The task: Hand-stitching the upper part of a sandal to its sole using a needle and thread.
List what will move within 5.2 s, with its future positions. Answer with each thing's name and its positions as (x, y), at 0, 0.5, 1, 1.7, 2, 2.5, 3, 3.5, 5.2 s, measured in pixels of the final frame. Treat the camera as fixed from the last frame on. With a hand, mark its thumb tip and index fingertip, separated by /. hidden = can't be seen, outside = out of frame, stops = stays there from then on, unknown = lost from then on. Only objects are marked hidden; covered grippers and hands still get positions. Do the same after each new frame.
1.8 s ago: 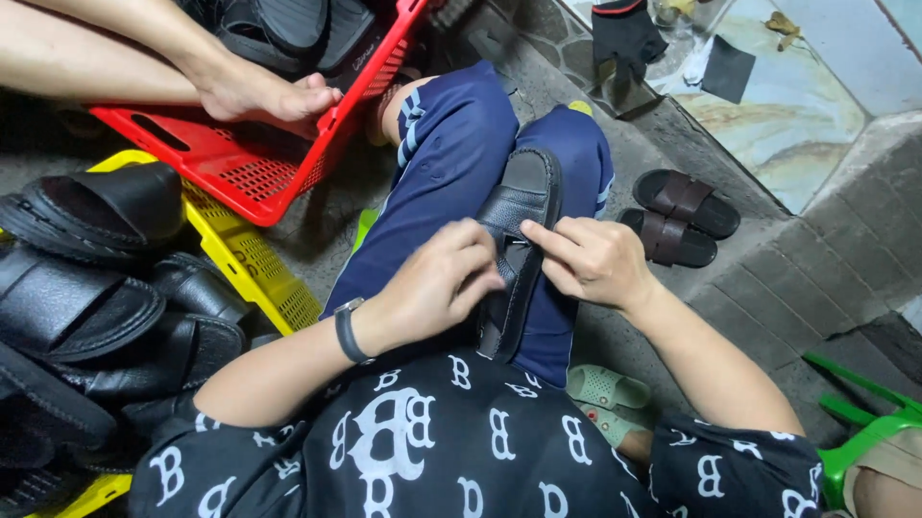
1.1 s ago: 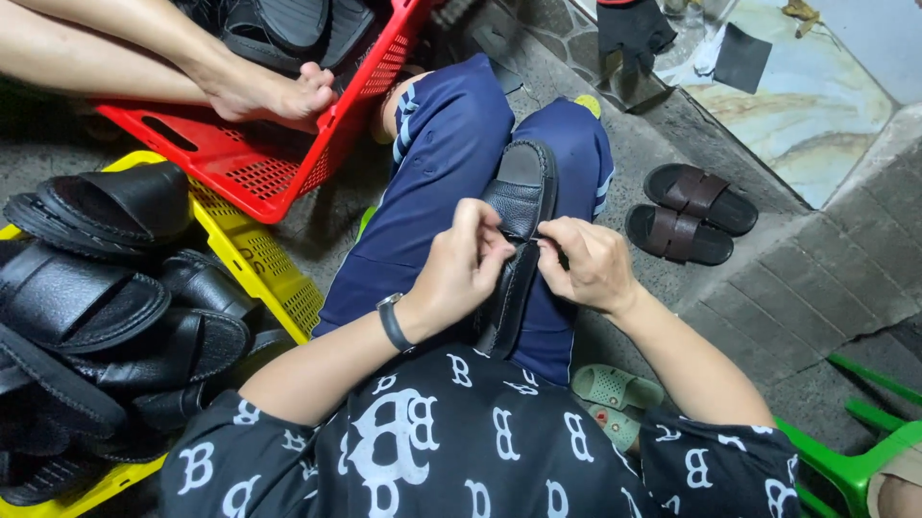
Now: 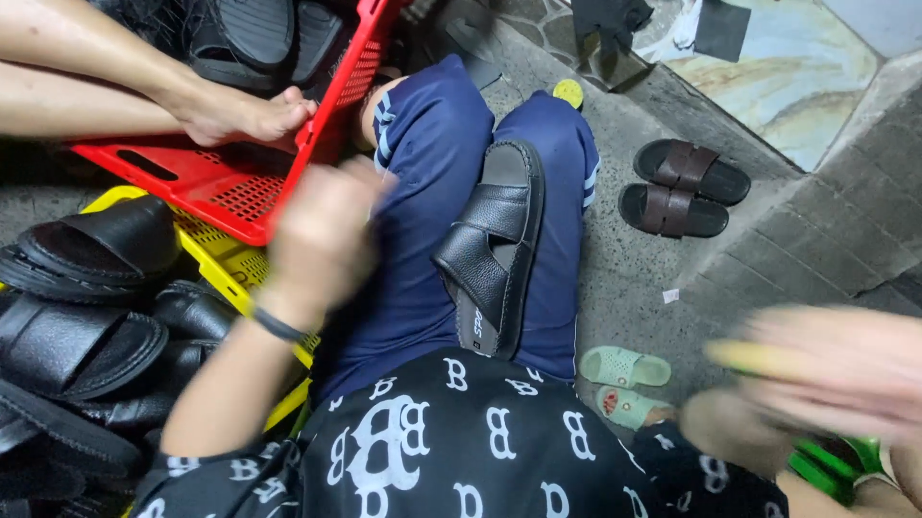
black leather slide sandal: (494, 245) (494, 245) (494, 245) (514, 239) (510, 243) (507, 236) (502, 233) (496, 243) (496, 243)
wooden-handled stitching awl: (752, 358) (669, 301) (587, 243) hidden hidden hidden hidden hidden hidden
left hand: (345, 210)/(387, 175) (469, 245)/(466, 262) (503, 239)/(516, 141) (530, 268)/(567, 165) (504, 258)/(493, 235) (501, 261)/(512, 246) (525, 277)/(530, 268) (442, 254)/(465, 236) unknown
right hand: (877, 387)/(819, 391) (555, 240)/(538, 208) (573, 250)/(546, 225) (556, 253)/(536, 231) (557, 253)/(546, 237) (548, 251)/(551, 238) (562, 254)/(545, 234) (555, 304)/(523, 284) (625, 296)/(628, 286)

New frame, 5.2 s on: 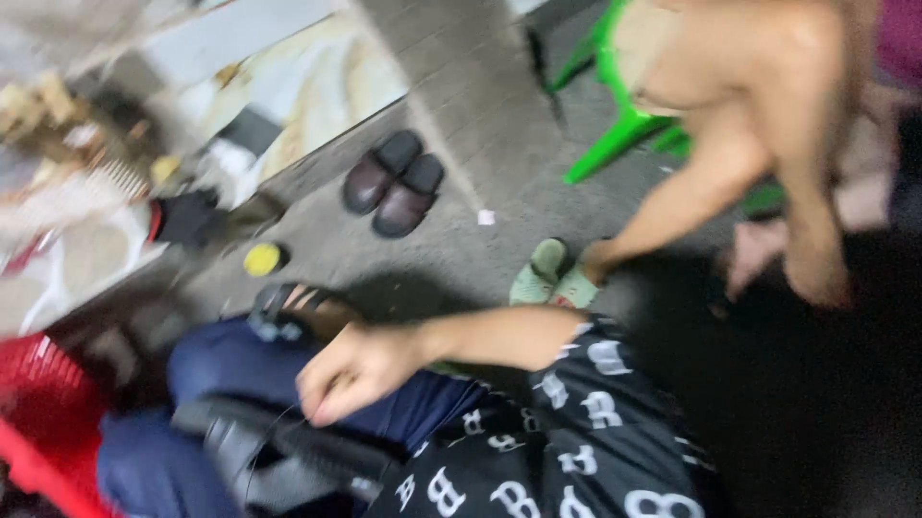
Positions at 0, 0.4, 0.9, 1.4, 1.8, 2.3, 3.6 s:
black leather slide sandal: (281, 458) (281, 458) (281, 458) (273, 452) (272, 453) (234, 475) (270, 433)
wooden-handled stitching awl: hidden hidden (284, 413) (277, 393) hidden hidden (315, 452)
right hand: (318, 406)/(306, 403) (318, 258)/(282, 252) (266, 411)/(225, 438) (292, 403)/(251, 427) (287, 414)/(271, 423) (274, 427)/(266, 425) (314, 480)/(295, 487)

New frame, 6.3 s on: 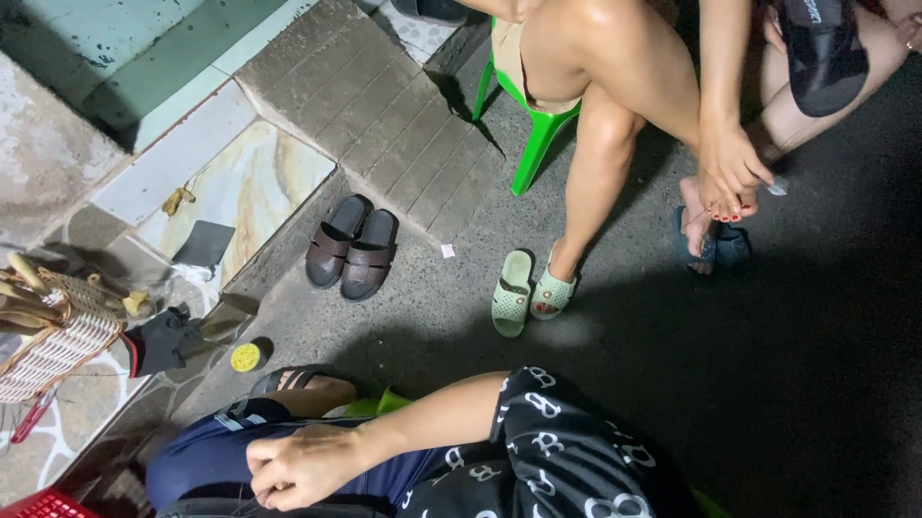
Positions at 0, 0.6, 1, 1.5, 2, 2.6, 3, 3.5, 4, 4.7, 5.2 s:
black leather slide sandal: (267, 509) (267, 509) (267, 509) (267, 509) (267, 509) (273, 517) (272, 516) (282, 508) (303, 456) (307, 463) (266, 449)
right hand: (266, 500)/(268, 500) (286, 505)/(278, 508) (319, 276)/(289, 266) (246, 497)/(213, 511) (248, 478)/(216, 502) (270, 465)/(241, 491) (261, 463)/(233, 497) (270, 473)/(254, 488) (291, 431)/(270, 428) (281, 432)/(262, 430) (234, 424)/(216, 423)

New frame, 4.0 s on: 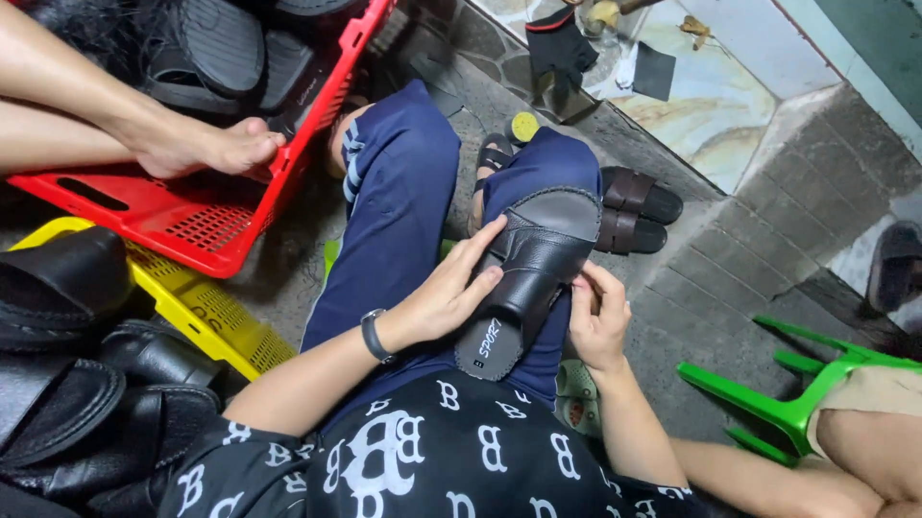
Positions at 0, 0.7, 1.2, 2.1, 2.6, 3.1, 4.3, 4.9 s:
black leather slide sandal: (530, 276) (530, 287) (542, 242) (537, 237) (543, 247) (624, 335) (503, 278) (500, 282)
wooden-handled stitching awl: hidden hidden hidden (630, 264) (630, 264) (630, 264) (630, 264) (609, 270)
left hand: (499, 269)/(506, 214) (504, 268)/(506, 206) (494, 282)/(496, 211) (485, 263)/(495, 208) (494, 281)/(492, 204) (571, 357)/(576, 269) (503, 365)/(512, 229) (499, 337)/(540, 224)
right hand: (583, 281)/(588, 261) (591, 278)/(594, 260) (609, 237)/(613, 220) (619, 304)/(611, 292) (569, 307)/(604, 280) (667, 397)/(738, 396) (506, 339)/(516, 317) (559, 280)/(552, 253)

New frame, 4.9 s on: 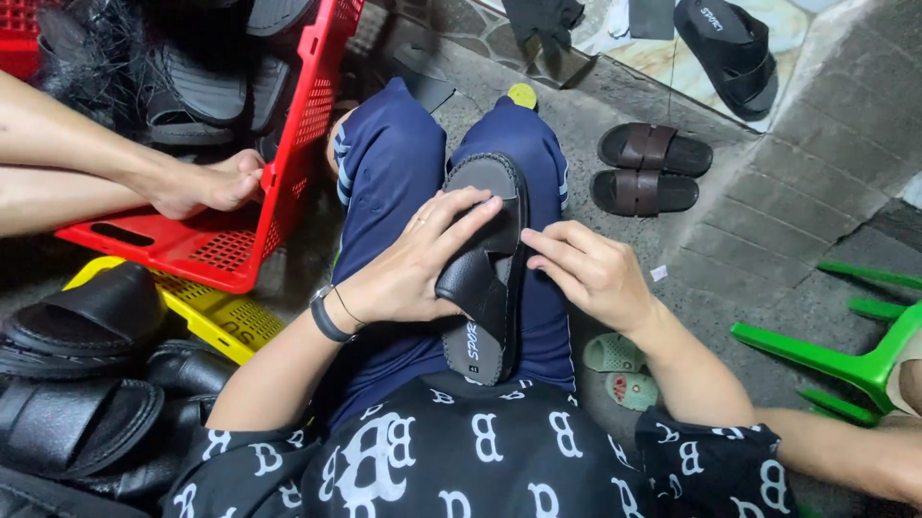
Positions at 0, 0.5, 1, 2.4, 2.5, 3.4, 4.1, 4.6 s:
black leather slide sandal: (483, 266) (475, 265) (475, 261) (465, 228) stops
wooden-handled stitching awl: (580, 240) (571, 246) hidden (557, 218) stops
black leather slide sandal: (728, 53) (728, 53) (728, 53) (684, 37) (678, 51) (749, 344) (726, 340) (732, 346)
left hand: (480, 322)/(499, 203) (491, 299)/(517, 207) (493, 314)/(494, 188) (469, 170)/(474, 147) (472, 174)/(476, 149) (585, 380)/(599, 295) (585, 353)/(602, 290) (582, 349)/(600, 288)
right hand: (534, 258)/(522, 231) (562, 252)/(527, 231) (536, 260)/(528, 218) (686, 85)/(691, 85) (688, 98)/(691, 101) outside/(921, 422) (903, 383)/(876, 347) (913, 396)/(875, 359)

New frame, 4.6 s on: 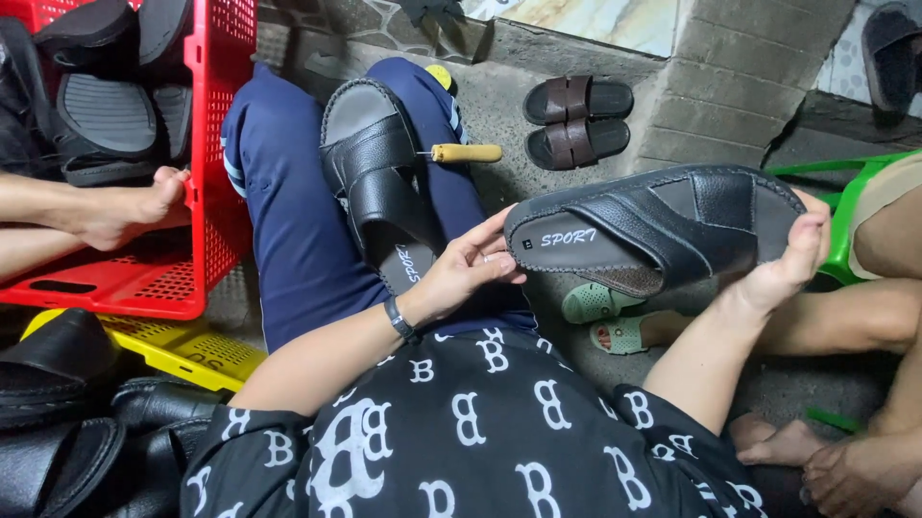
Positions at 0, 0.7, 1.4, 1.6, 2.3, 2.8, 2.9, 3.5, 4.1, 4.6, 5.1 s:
black leather slide sandal: (655, 230) (666, 219) (665, 271) (669, 273) (664, 277) (666, 278) (665, 278) (669, 279) (649, 241) (642, 229) (648, 221)
left hand: (510, 263)/(517, 205) (509, 261)/(519, 211) (533, 335)/(531, 296) (519, 341)/(540, 296) (503, 318)/(519, 311) (504, 315)/(518, 313) (505, 315)/(514, 312) (506, 315)/(519, 312) (525, 308)/(542, 268) (511, 296)/(536, 236) (523, 305)/(540, 240)
right hand: (812, 220)/(779, 201) (797, 218)/(788, 199) (853, 223)/(754, 177) (829, 214)/(749, 175) (808, 205)/(736, 173) (812, 206)/(737, 173) (815, 205)/(737, 173) (808, 216)/(747, 172) (798, 194)/(759, 171) (797, 194)/(751, 156) (775, 189)/(781, 153)

